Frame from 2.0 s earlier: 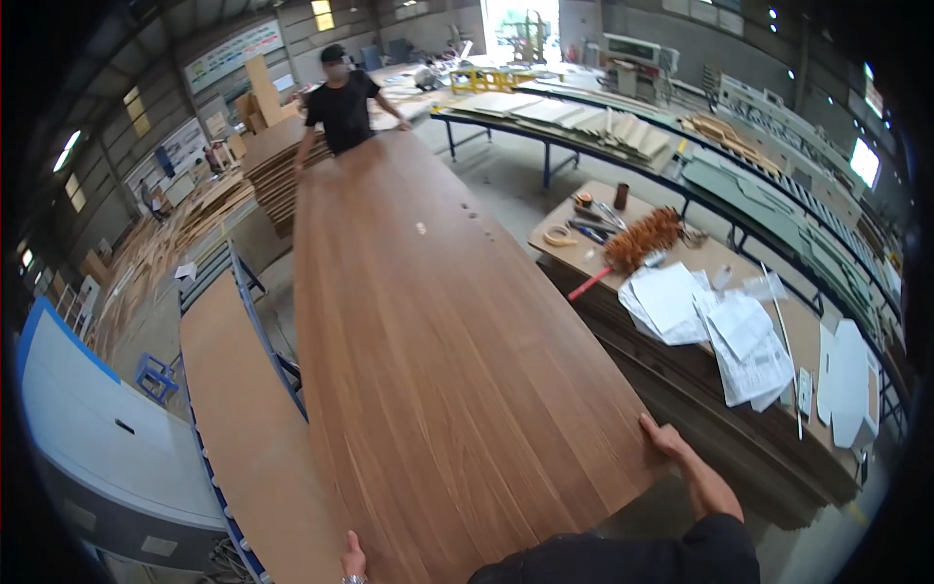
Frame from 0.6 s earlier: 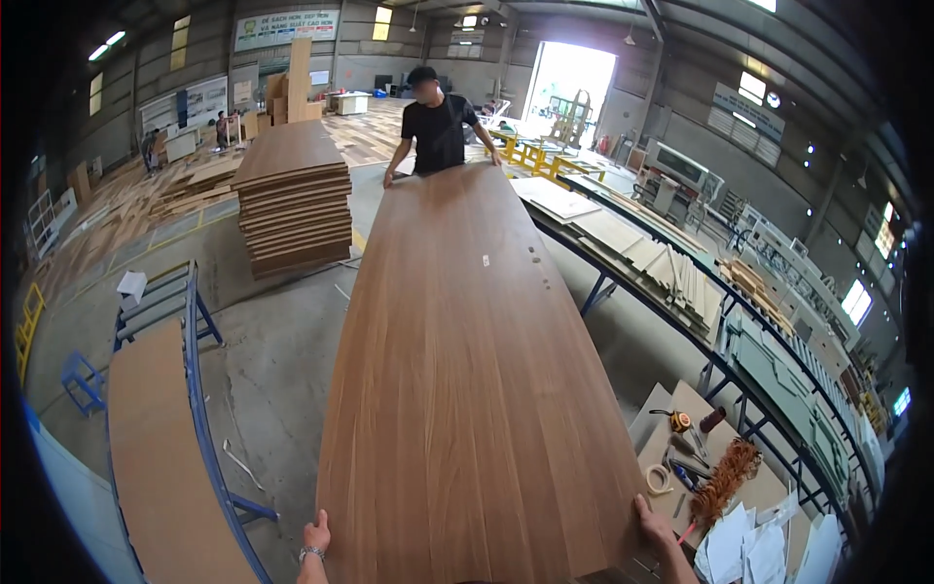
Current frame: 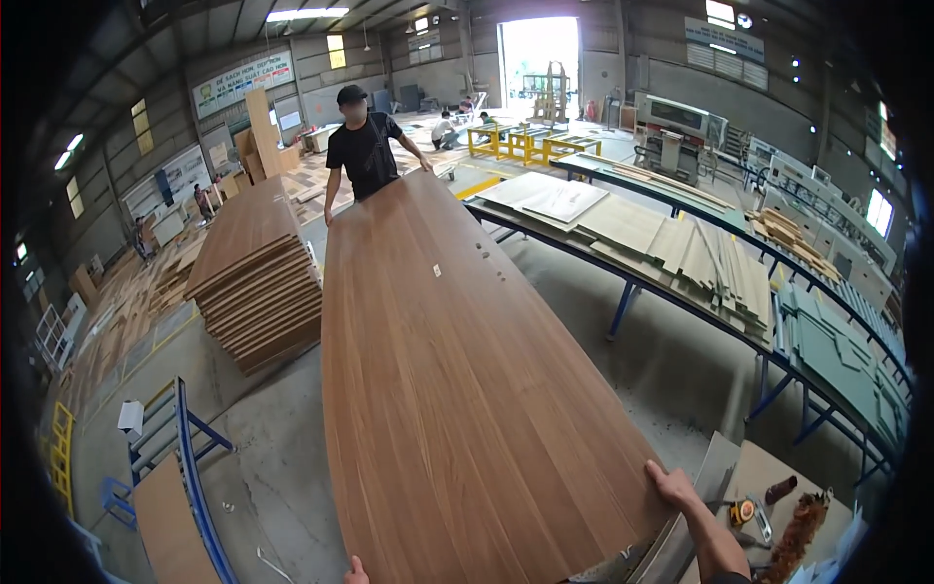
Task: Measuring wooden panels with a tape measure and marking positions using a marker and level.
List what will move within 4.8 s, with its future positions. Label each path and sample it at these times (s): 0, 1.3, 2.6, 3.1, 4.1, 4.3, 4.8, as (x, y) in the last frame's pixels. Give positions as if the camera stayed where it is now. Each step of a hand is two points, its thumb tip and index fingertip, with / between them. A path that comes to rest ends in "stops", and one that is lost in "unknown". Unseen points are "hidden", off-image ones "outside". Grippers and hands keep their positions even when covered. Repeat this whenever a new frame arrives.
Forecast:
brown wooden door panel: (445, 358) (413, 230) (375, 188) (368, 178) (374, 167) (379, 165) (392, 167)
left hand: (344, 558)/(358, 571) (387, 333)/(385, 361) (350, 227)/(342, 243) (335, 204)/(328, 216) (323, 191)/(317, 200) (326, 191)/(321, 198) (338, 183)/(331, 190)
right hand: (647, 463)/(665, 483) (538, 239)/(553, 256) (448, 183)/(460, 194) (421, 173)/(431, 183) (391, 173)/(395, 183) (395, 175)/(398, 185) (402, 185)/(403, 193)

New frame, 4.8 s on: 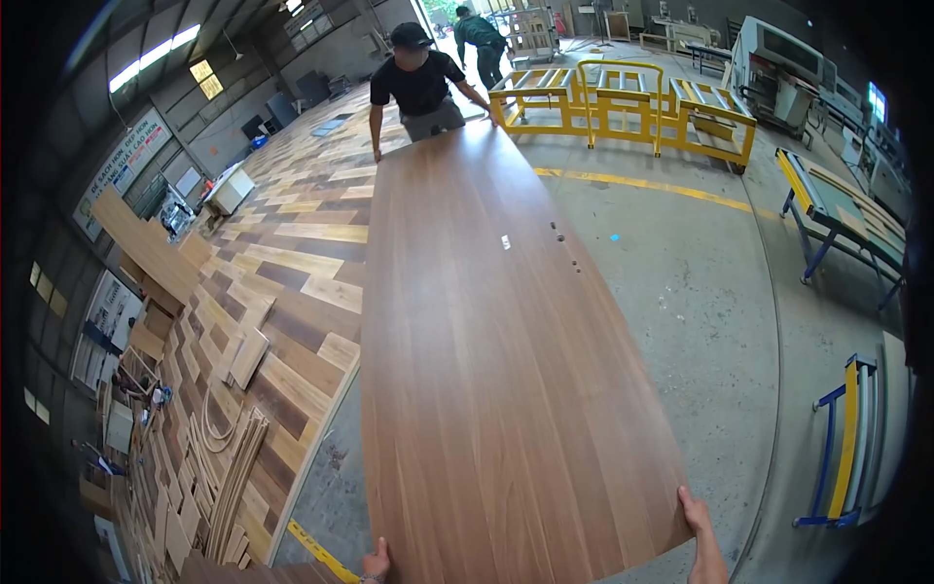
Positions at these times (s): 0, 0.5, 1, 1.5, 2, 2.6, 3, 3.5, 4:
brown wooden door panel: (489, 321) (489, 355) (468, 413) (466, 423) (480, 362) stops
left hand: (383, 538)/(379, 557) (395, 498)/(392, 513) (387, 492)/(386, 503) (396, 504)/(381, 503) outside (411, 563)/(410, 563) outside (753, 577)/(745, 575) unknown
right hand: (680, 490)/(685, 503) (628, 501)/(629, 516) (593, 514)/(596, 520) (575, 506)/(589, 505) (515, 550)/(527, 548) outside outside unknown

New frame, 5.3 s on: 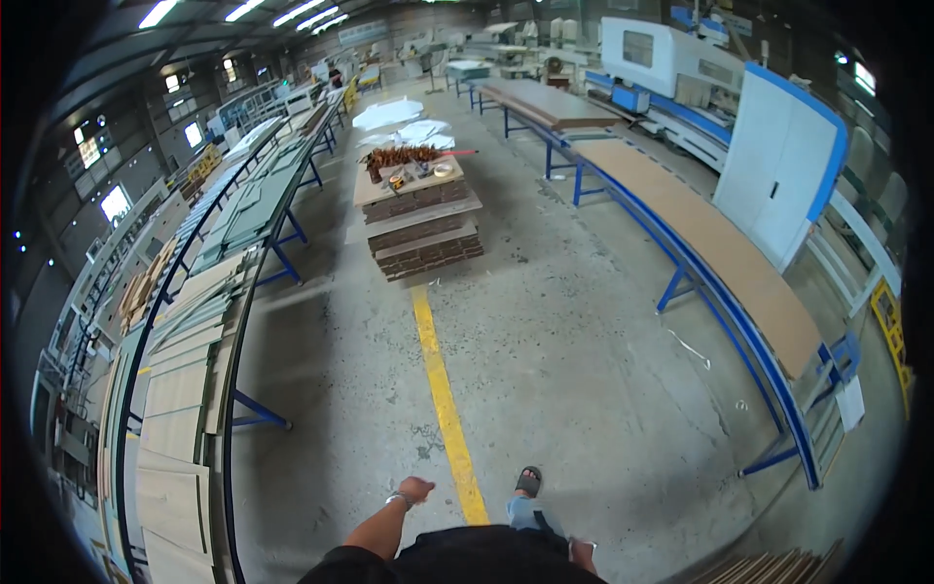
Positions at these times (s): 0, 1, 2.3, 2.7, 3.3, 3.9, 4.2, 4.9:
yellow and black tape measure: (397, 181) (397, 181) (391, 186) (455, 193) (497, 300) (544, 486) outside outside
left hand: (436, 481)/(427, 490) (449, 324)/(452, 334) (398, 192)/(393, 190) (462, 195)/(463, 201) (519, 307)/(513, 312) (535, 495)/(527, 511) (610, 531)/(605, 519) outside
right hand: (565, 536)/(569, 539) (492, 296)/(502, 304) (484, 265)/(492, 273) (469, 239)/(475, 248) (487, 300)/(502, 310) (528, 492)/(519, 502) outside unknown

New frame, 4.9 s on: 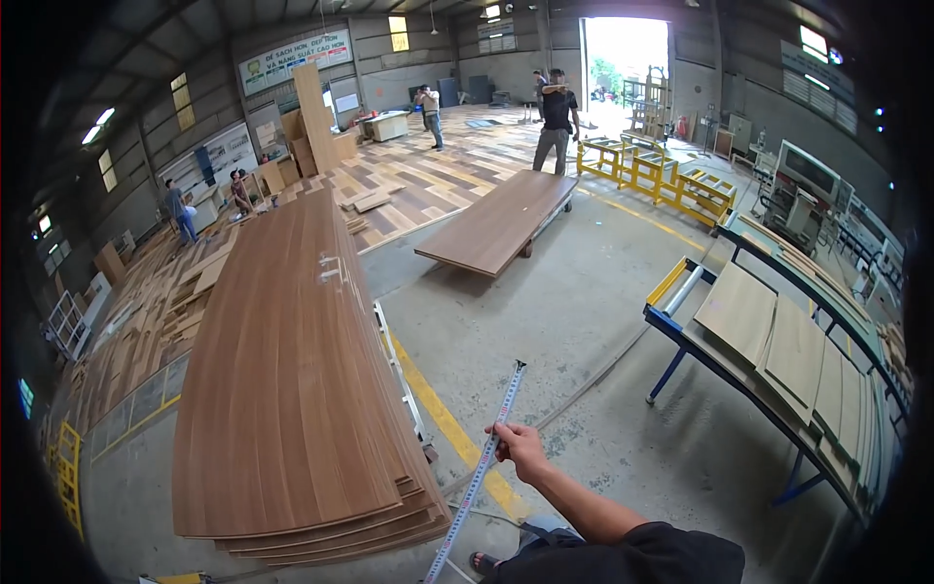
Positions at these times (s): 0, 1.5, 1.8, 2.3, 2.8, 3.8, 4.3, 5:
yellow and black tape measure: (467, 504) (470, 575) outside outside hidden hidden hidden hidden
left hand: outside (443, 561)/(453, 567) outside outside unknown
right hand: (496, 423)/(486, 433) (356, 476)/(363, 483) (349, 524)/(351, 529) outside outside unknown

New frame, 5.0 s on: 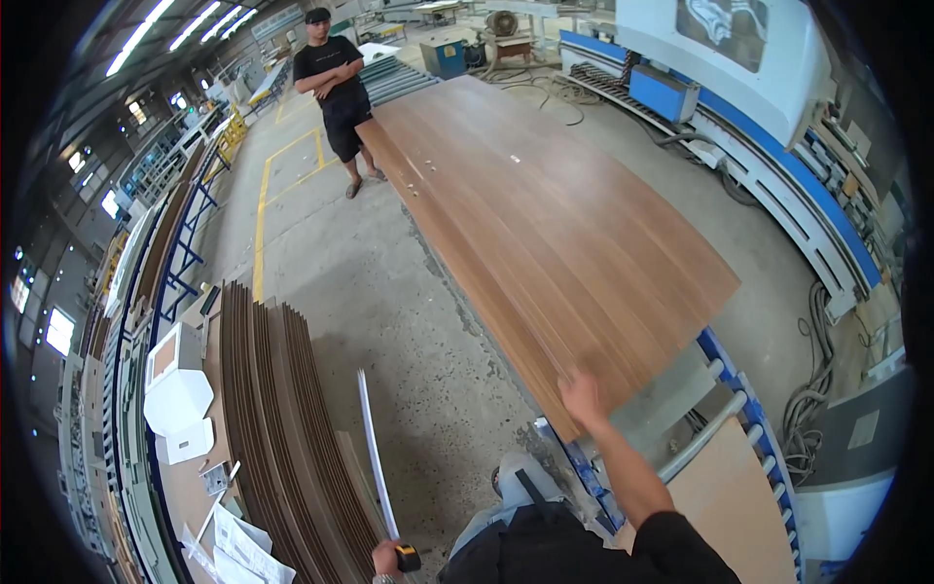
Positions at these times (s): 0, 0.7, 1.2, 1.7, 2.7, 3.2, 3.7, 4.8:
yellow and black tape measure: (406, 558) (449, 397) (439, 502) outside outside outside outside hidden
left hand: (405, 533)/(409, 537) (470, 504)/(475, 508) (516, 567)/(522, 567) outside outside outside outside unknown
right hand: (578, 378)/(585, 370) (564, 285)/(573, 274) (418, 469)/(400, 461) outside (528, 528)/(527, 521) (532, 516)/(521, 502) outside unknown

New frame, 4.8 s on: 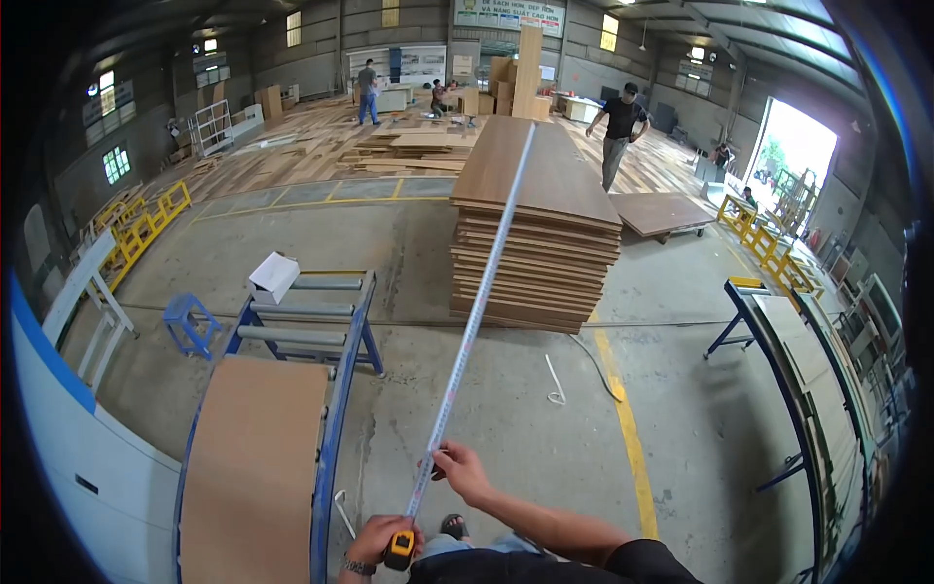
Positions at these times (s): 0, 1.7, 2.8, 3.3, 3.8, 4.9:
yellow and black tape measure: (400, 547) (468, 185) (470, 224) (468, 223) (469, 222) hidden
left hand: (409, 520)/(418, 533) (462, 215)/(461, 218) stops
right hand: (437, 450)/(430, 449) (477, 163)/(474, 163) (487, 167)/(488, 171) stops

